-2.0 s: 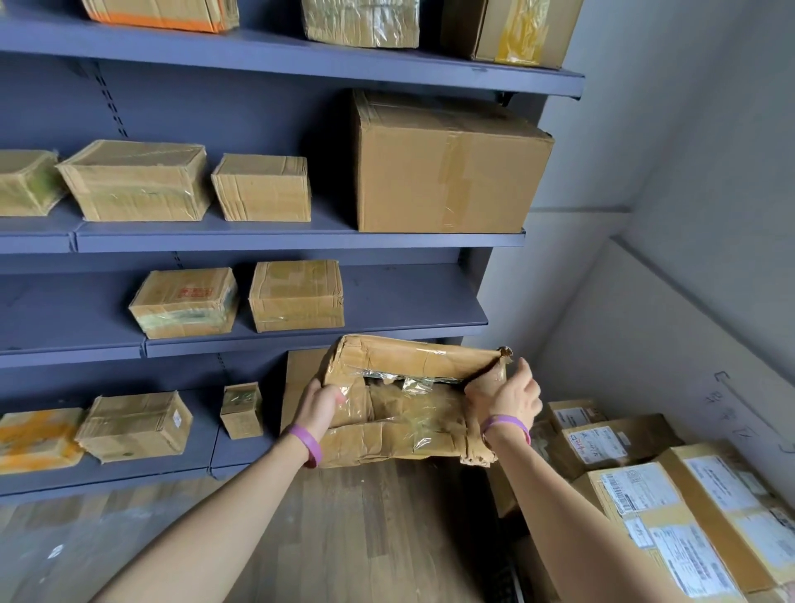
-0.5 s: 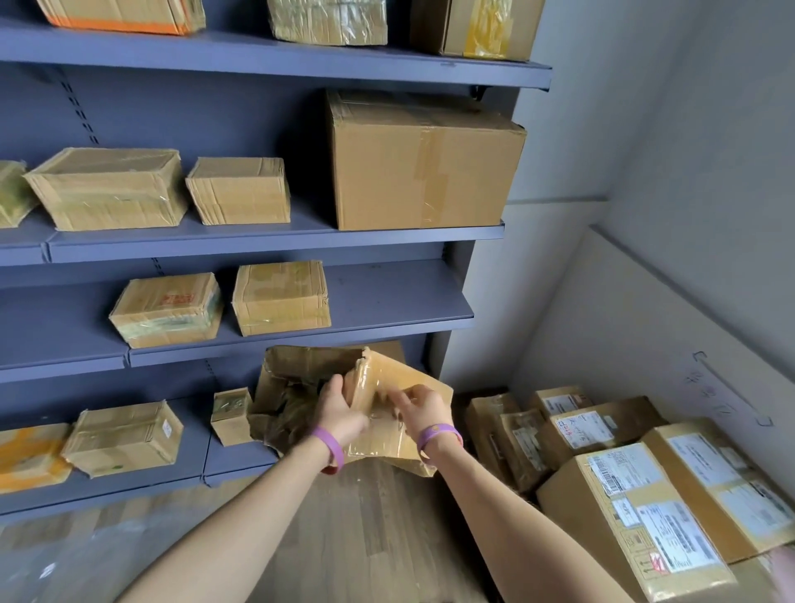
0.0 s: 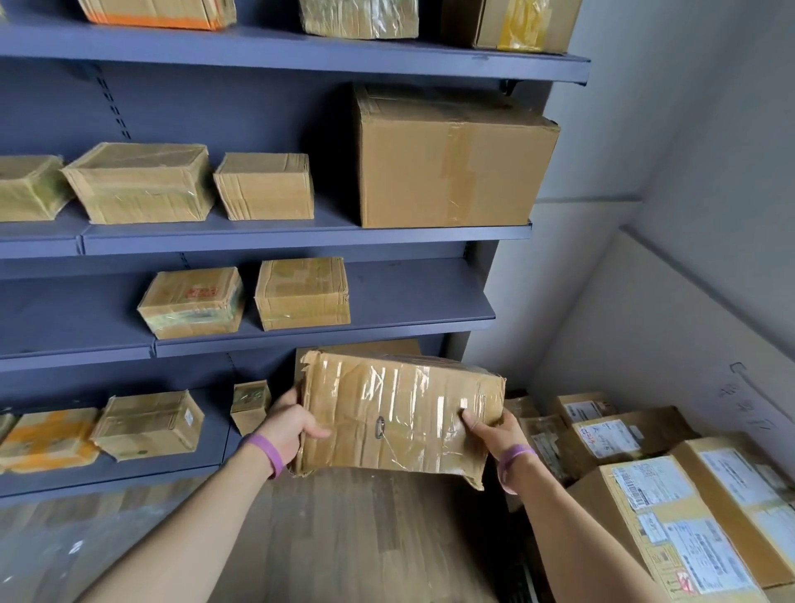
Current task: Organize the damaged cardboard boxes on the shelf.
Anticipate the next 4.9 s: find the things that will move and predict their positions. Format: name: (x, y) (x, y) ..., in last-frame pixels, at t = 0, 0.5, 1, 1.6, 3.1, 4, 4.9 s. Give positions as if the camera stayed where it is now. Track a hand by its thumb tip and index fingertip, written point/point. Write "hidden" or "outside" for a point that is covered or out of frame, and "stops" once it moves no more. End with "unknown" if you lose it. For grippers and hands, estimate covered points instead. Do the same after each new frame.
large crumpled cardboard box: (397, 413) (387, 402) (395, 368) (425, 356) (444, 338) (435, 340) (417, 348)
left hand: (321, 437)/(324, 393) (313, 435)/(302, 401) (445, 361)/(377, 356) (391, 361)/(379, 381) (362, 343)/(368, 361) (376, 352)/(362, 345) (288, 288)/(325, 325)
right hand: (448, 411)/(481, 416) (456, 398)/(474, 407) (438, 381)/(445, 387) (397, 401)/(402, 380) (511, 319)/(535, 320) (508, 335)/(519, 353) (474, 389)/(504, 362)

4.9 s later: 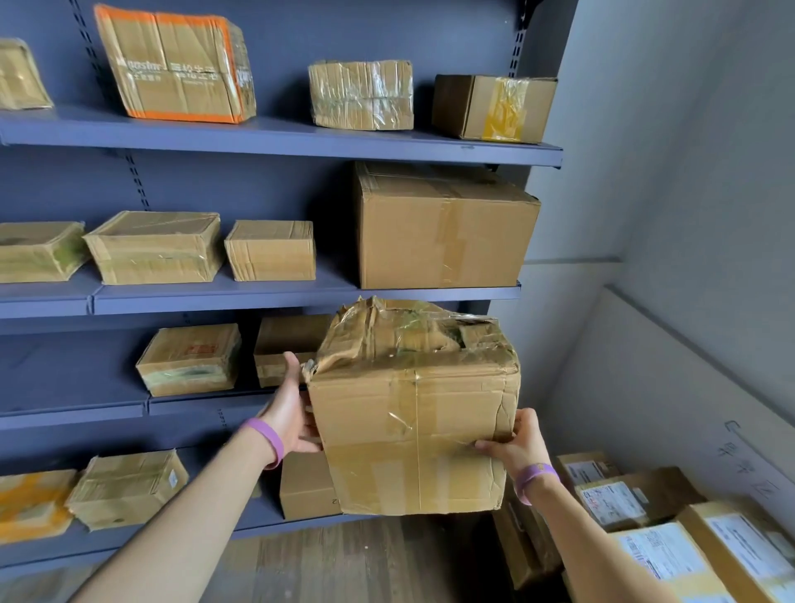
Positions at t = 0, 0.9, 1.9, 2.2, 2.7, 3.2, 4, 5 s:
large crumpled cardboard box: (414, 408) (397, 434) (401, 415) (415, 417) (404, 406) (437, 423) (434, 357) (426, 347)
left hand: (290, 349)/(323, 384) (290, 370)/(322, 402) (292, 456)/(311, 402) (298, 408)/(305, 406) (294, 383)/(317, 388) (335, 412)/(348, 402) (376, 330)/(387, 336) (371, 342)/(369, 353)
right hand: (471, 451)/(499, 423) (494, 400)/(471, 412) (508, 413)/(487, 423) (526, 388)/(499, 416) (504, 418)/(488, 416) (518, 414)/(506, 422) (494, 348)/(489, 342) (492, 360)/(488, 369)

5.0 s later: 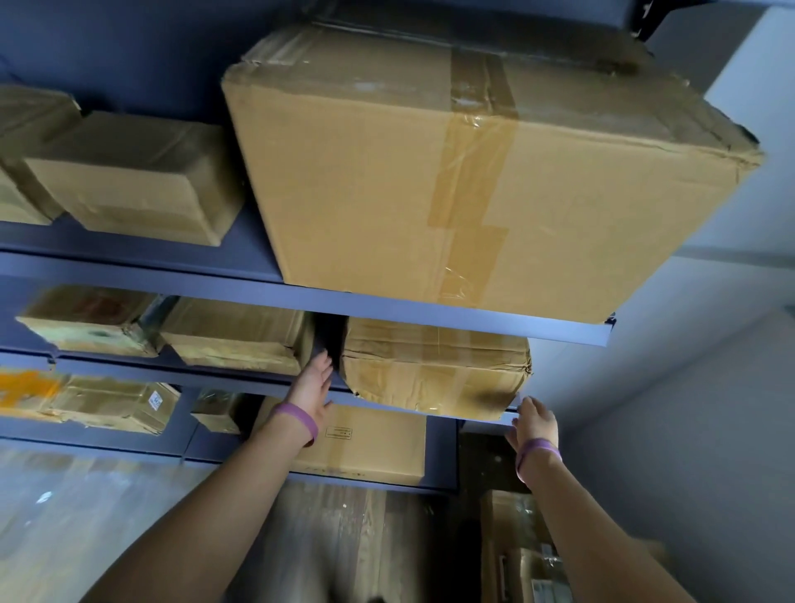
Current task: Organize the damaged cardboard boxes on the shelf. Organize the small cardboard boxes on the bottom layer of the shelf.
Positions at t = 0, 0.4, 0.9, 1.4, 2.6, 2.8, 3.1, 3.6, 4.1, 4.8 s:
left hand: (323, 350)/(329, 356) (267, 393)/(286, 391) outside/(18, 457) outside outside outside outside outside outside outside
right hand: (522, 411)/(512, 417) (437, 420)/(431, 417) (156, 450)/(173, 434) outside outside outside outside outside outside outside

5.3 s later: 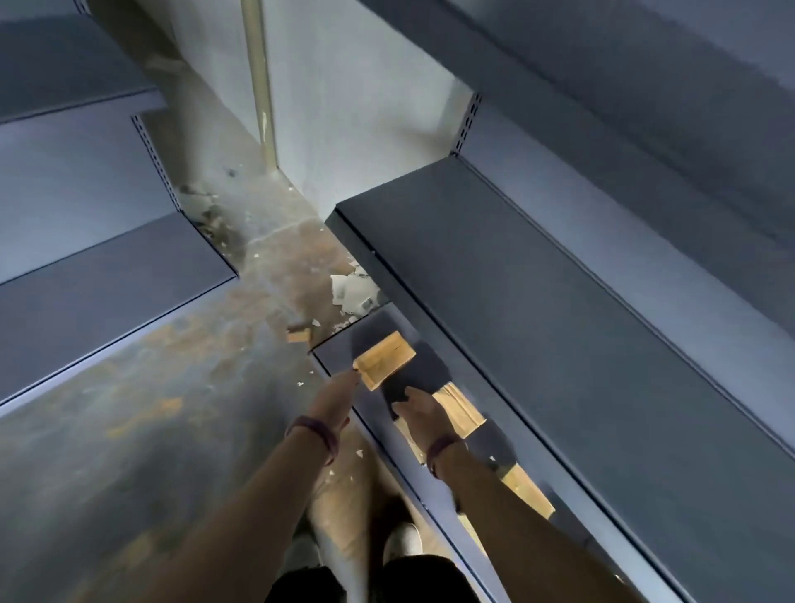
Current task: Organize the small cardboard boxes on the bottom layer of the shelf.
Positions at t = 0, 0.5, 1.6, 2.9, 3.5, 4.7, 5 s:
small narrow cardboard box with label: (384, 359) (384, 359) (387, 356) (368, 359) (369, 361) (372, 355) (372, 356)
left hand: (355, 375)/(363, 372) (362, 373)/(365, 372) (383, 379)/(377, 354) (352, 369)/(344, 347) (345, 337)/(342, 347) (347, 352)/(344, 352) (340, 341)/(345, 350)
right hand: (392, 407)/(390, 403) (393, 402)/(397, 393) (383, 378)/(389, 365) (387, 363)/(397, 362) (387, 375)/(399, 357) (395, 375)/(400, 365) (401, 357)/(403, 353)

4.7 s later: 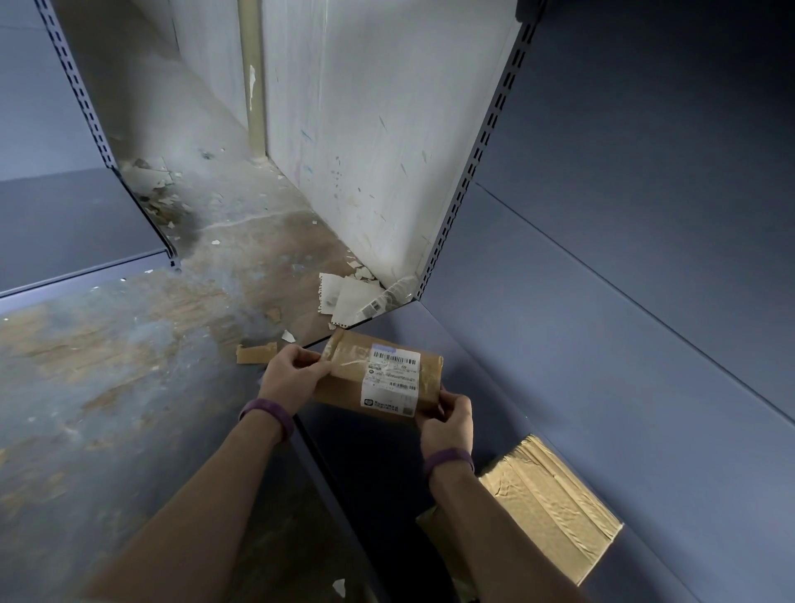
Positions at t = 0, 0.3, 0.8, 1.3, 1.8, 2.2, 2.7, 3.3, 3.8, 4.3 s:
small narrow cardboard box with label: (378, 375) (378, 377) (372, 402) (374, 404) (385, 391) (418, 401) stops
small creased cardboard box: (534, 517) (534, 517) (534, 517) (534, 517) (534, 517) (534, 517) (534, 517) (531, 549) (521, 527) (518, 585)
left hand: (329, 362)/(323, 360) (316, 338)/(324, 355) (335, 392)/(334, 395) (345, 412)/(327, 416) (368, 405)/(336, 410) (413, 497)/(411, 497) outside outside/(498, 571) outside/(508, 540) outside/(478, 601)
right hand: (423, 416)/(434, 394) (438, 375)/(439, 371) (421, 394)/(433, 376) (405, 416)/(413, 382) (453, 411)/(460, 386) (512, 480)/(513, 449) outside outside/(615, 580) (624, 586)/(618, 534) outside/(602, 570)

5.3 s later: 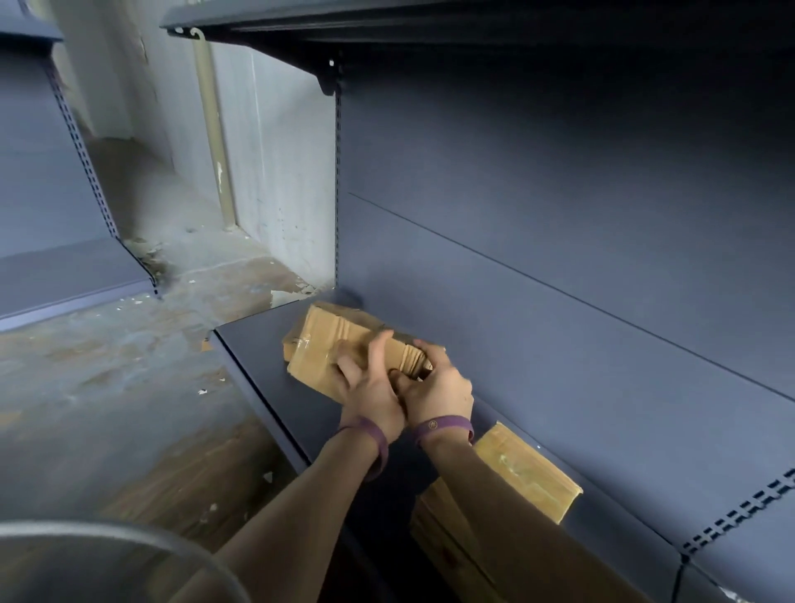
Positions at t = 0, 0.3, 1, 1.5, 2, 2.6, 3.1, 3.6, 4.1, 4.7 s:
small creased cardboard box: (356, 357) (349, 352) (376, 358) (371, 349) (393, 371) (367, 362) (363, 357) (378, 361) (370, 352) (390, 368)
left hand: (392, 390)/(392, 328) (381, 375)/(352, 327) (359, 365)/(314, 306) (399, 349)/(315, 315) (362, 370)/(328, 323) (423, 352)/(379, 319) (366, 348)/(340, 336) (366, 357)/(360, 327) (391, 358)/(340, 331) (389, 444)/(374, 363)
right hand: (402, 372)/(412, 340) (372, 377)/(381, 340) (415, 355)/(436, 331) (368, 385)/(386, 344) (433, 372)/(444, 365) (394, 380)/(413, 374) (411, 368)/(414, 377) (399, 384)/(416, 371) (374, 388)/(386, 385) (402, 391)/(408, 391)

